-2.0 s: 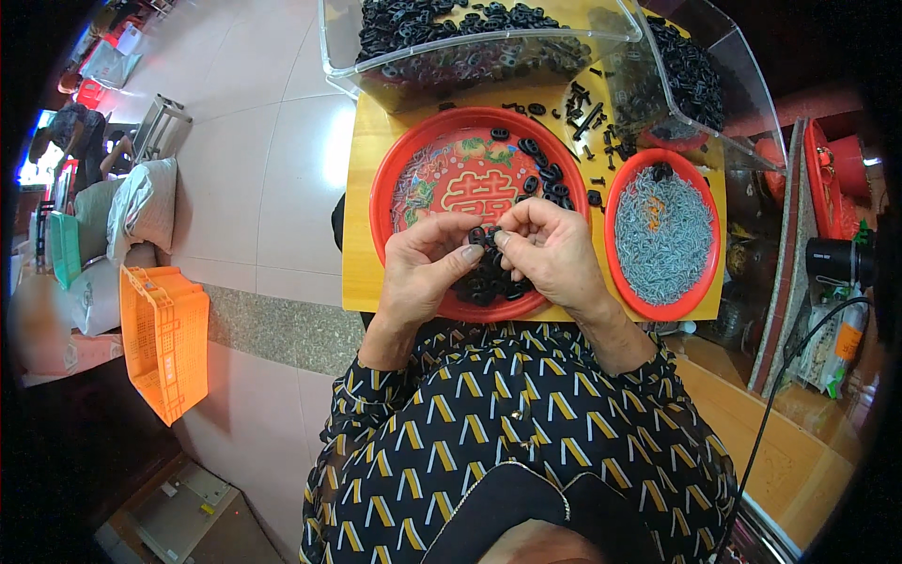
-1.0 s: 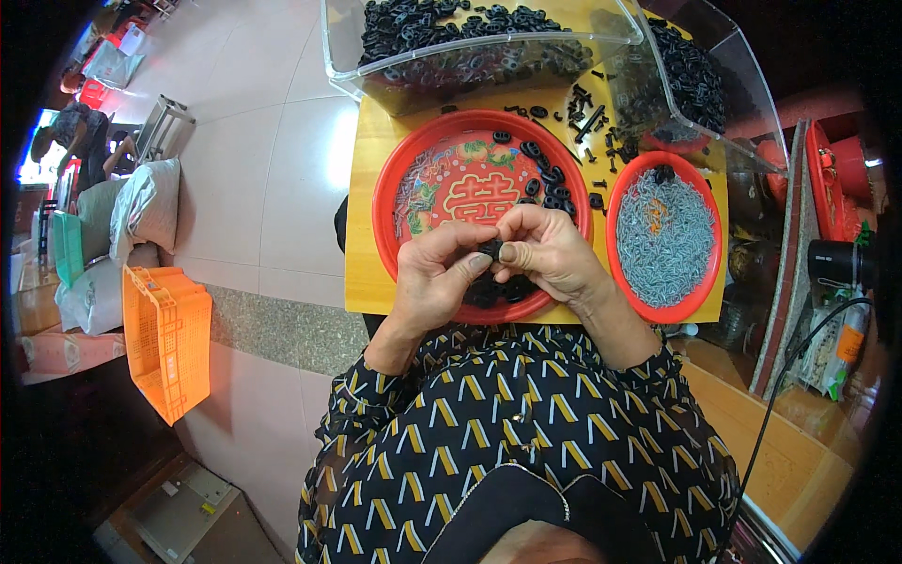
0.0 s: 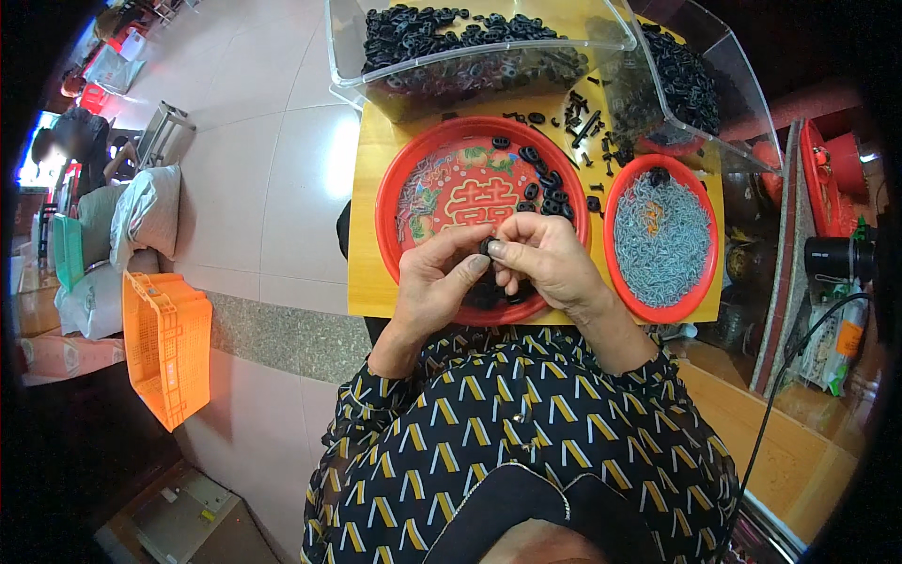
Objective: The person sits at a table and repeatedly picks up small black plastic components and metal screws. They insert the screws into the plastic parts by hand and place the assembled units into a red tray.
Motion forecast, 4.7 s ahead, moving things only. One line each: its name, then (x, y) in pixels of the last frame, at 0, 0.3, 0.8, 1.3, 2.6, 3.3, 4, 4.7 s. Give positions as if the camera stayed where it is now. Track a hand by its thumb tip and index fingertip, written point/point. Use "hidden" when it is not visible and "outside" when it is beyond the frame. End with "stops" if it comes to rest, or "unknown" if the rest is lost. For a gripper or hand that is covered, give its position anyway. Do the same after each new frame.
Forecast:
left hand: (484, 259)/(484, 225) (422, 229)/(418, 208) (435, 211)/(430, 202) (442, 202)/(433, 189) (451, 200)/(448, 183) (438, 194)/(432, 178) (446, 200)/(445, 187) (466, 213)/(456, 196)
right hand: (498, 243)/(496, 248) (701, 97)/(679, 96) (527, 221)/(527, 214) (487, 250)/(481, 245) (492, 218)/(484, 213) (476, 191)/(470, 191) (488, 212)/(483, 201) (496, 229)/(491, 228)

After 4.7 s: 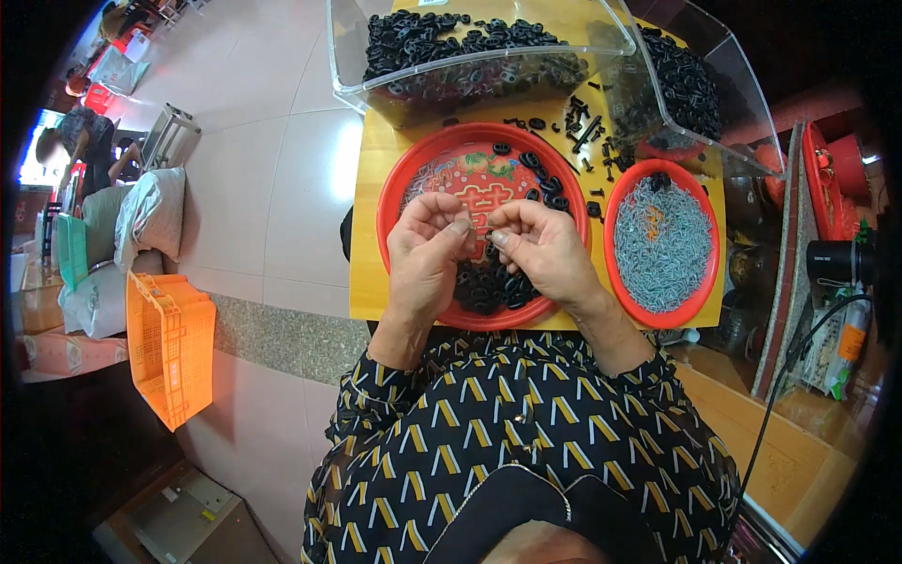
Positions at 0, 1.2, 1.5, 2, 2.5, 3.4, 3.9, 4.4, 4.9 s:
small black plastic insert: (490, 235) (491, 233) (492, 233) (491, 233) (494, 228) (516, 230) (504, 236) (501, 238) hidden
black oval plastic part: hidden hidden hidden hidden hidden (482, 239) (477, 241) (488, 245) (496, 255)
left hand: (466, 218)/(456, 201) (473, 228)/(465, 215) (472, 227)/(465, 214) (478, 231)/(474, 217) (485, 224)/(482, 213) (478, 235)/(480, 224) (478, 250)/(476, 221) (489, 258)/(490, 227) (491, 261)/(500, 235)
right hand: (497, 235)/(492, 233) (494, 236)/(493, 232) (493, 238)/(493, 231) (495, 237)/(494, 232) (501, 226)/(501, 223) (523, 232)/(519, 226) (507, 237)/(506, 235) (503, 240)/(502, 238) (509, 252)/(503, 243)

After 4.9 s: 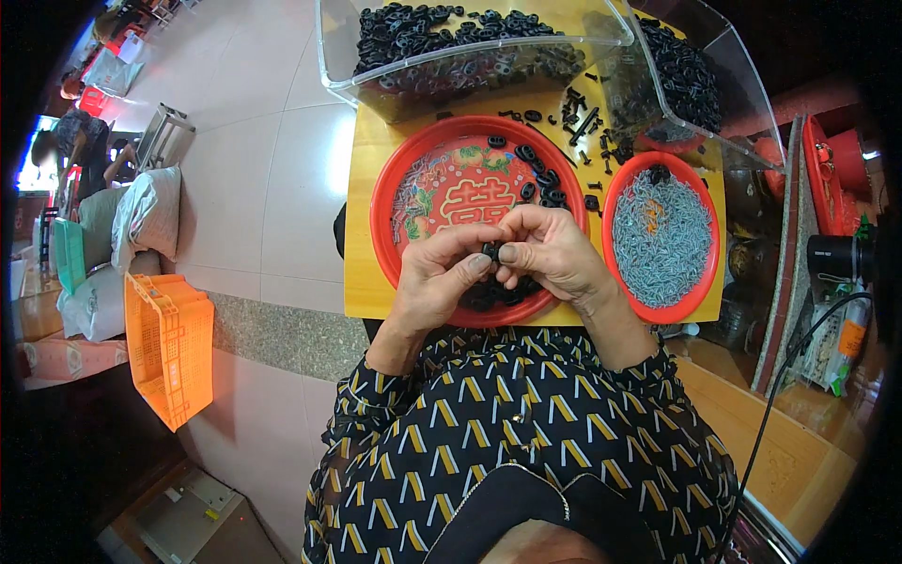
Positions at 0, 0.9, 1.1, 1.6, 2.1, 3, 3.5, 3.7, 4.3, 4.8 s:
black oval plastic part: (492, 251) (489, 236) (488, 238) (505, 226) hidden hidden hidden hidden hidden hidden
small black plastic insert: hidden hidden hidden hidden hidden hidden hidden (490, 215) (491, 226) (492, 236)
left hand: (487, 257)/(496, 231) (487, 247)/(494, 219) (479, 247)/(484, 215) (468, 256)/(469, 221) (421, 234)/(423, 221) (435, 218)/(433, 205) (434, 208)/(436, 188) (452, 221)/(454, 209) (457, 223)/(460, 216) (464, 231)/(462, 213)
right hand: (505, 248)/(499, 239) (505, 238)/(496, 232) (533, 219)/(511, 226) (514, 222)/(514, 230) (557, 165)/(548, 169) (478, 273)/(477, 264) (493, 232)/(495, 228) (490, 215)/(485, 211) (498, 220)/(492, 224) (492, 244)/(490, 228)

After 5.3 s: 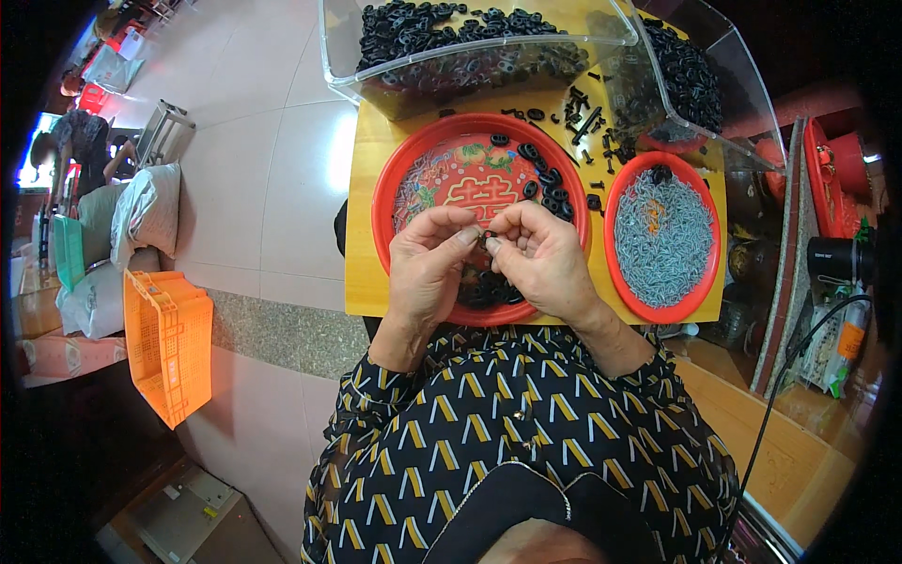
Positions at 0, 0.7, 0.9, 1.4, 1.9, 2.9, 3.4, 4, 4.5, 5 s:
small black plastic insert: (489, 235) (490, 238) (499, 234) (519, 225) (506, 230) (498, 234) (496, 227) (508, 224) (499, 238) (497, 242)
left hand: (469, 231)/(468, 214) (477, 237)/(479, 228) (484, 234)/(486, 221) (450, 254)/(447, 244) (472, 249)/(467, 236) (475, 252)/(473, 224) (476, 242)/(471, 223) (481, 258)/(481, 226) (485, 259)/(479, 223) (489, 263)/(487, 228)
right hand: (491, 240)/(492, 229) (492, 242)/(494, 233) (496, 238)/(495, 232) (521, 230)/(518, 215) (511, 234)/(506, 229) (501, 239)/(502, 234) (501, 230)/(501, 227) (515, 227)/(514, 224) (502, 242)/(505, 240) (496, 246)/(498, 242)

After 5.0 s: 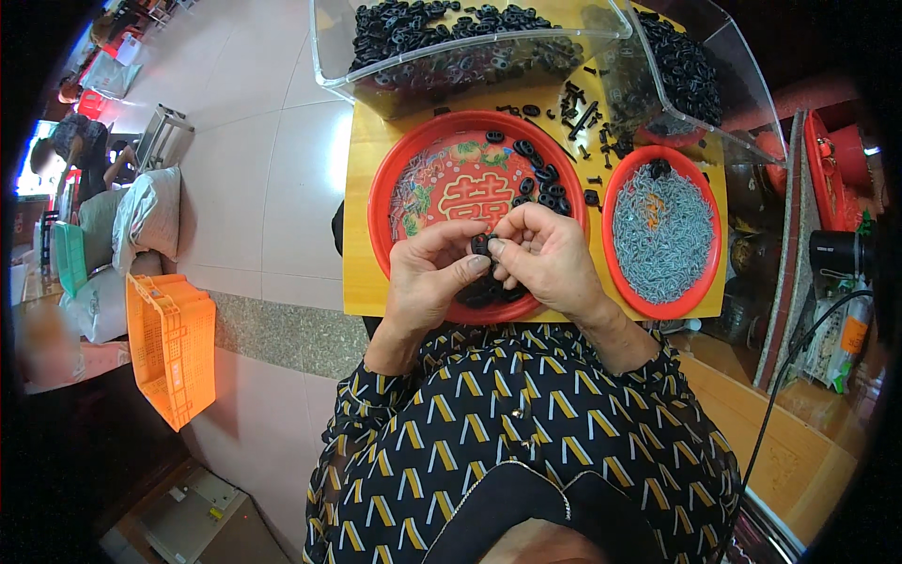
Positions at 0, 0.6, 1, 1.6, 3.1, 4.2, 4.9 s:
left hand: (485, 262)/(483, 226) (487, 264)/(488, 231) (486, 256)/(484, 222) (488, 264)/(483, 224) (393, 257)/(395, 241) (450, 221)/(449, 212) (450, 225)/(449, 204)
right hand: (492, 244)/(494, 240) (499, 249)/(495, 241) (495, 240)/(493, 235) (486, 246)/(490, 249) (444, 209)/(440, 198) (520, 252)/(520, 240) (526, 216)/(521, 209)

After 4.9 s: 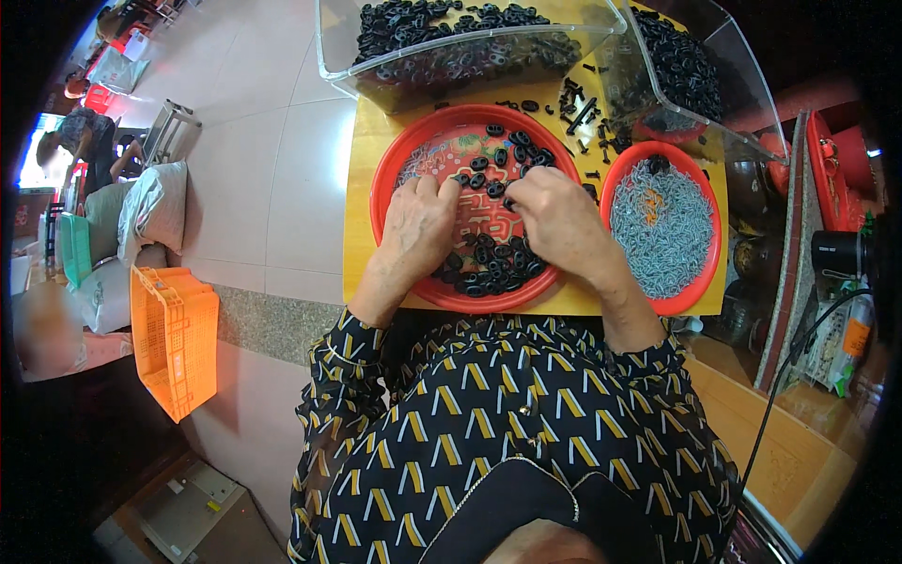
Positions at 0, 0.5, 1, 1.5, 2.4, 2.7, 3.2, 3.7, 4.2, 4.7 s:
black oval plastic part: (461, 180) (461, 180) (461, 180) (461, 180) (461, 180) (461, 180) (461, 180) (467, 203) (473, 229) (472, 232)
small black plastic insert: hidden hidden hidden (511, 199) (483, 228) (483, 229) (486, 228) (517, 213) (499, 216) (498, 228)
left hand: (450, 218)/(449, 196) (441, 225)/(440, 209) (456, 233)/(457, 224) (462, 220)/(467, 209) (460, 225)/(469, 223) (468, 226)/(475, 224) (481, 230)/(485, 225) (458, 194)/(462, 175) (472, 234)/(480, 210) (465, 241)/(474, 216)
right hand: (523, 208)/(519, 202) (517, 194)/(519, 183) (509, 211)/(508, 200) (513, 206)/(513, 203) (488, 234)/(490, 225) (488, 235)/(491, 227) (491, 231)/(492, 228) (518, 213)/(516, 212) (507, 218)/(499, 209) (500, 233)/(501, 223)

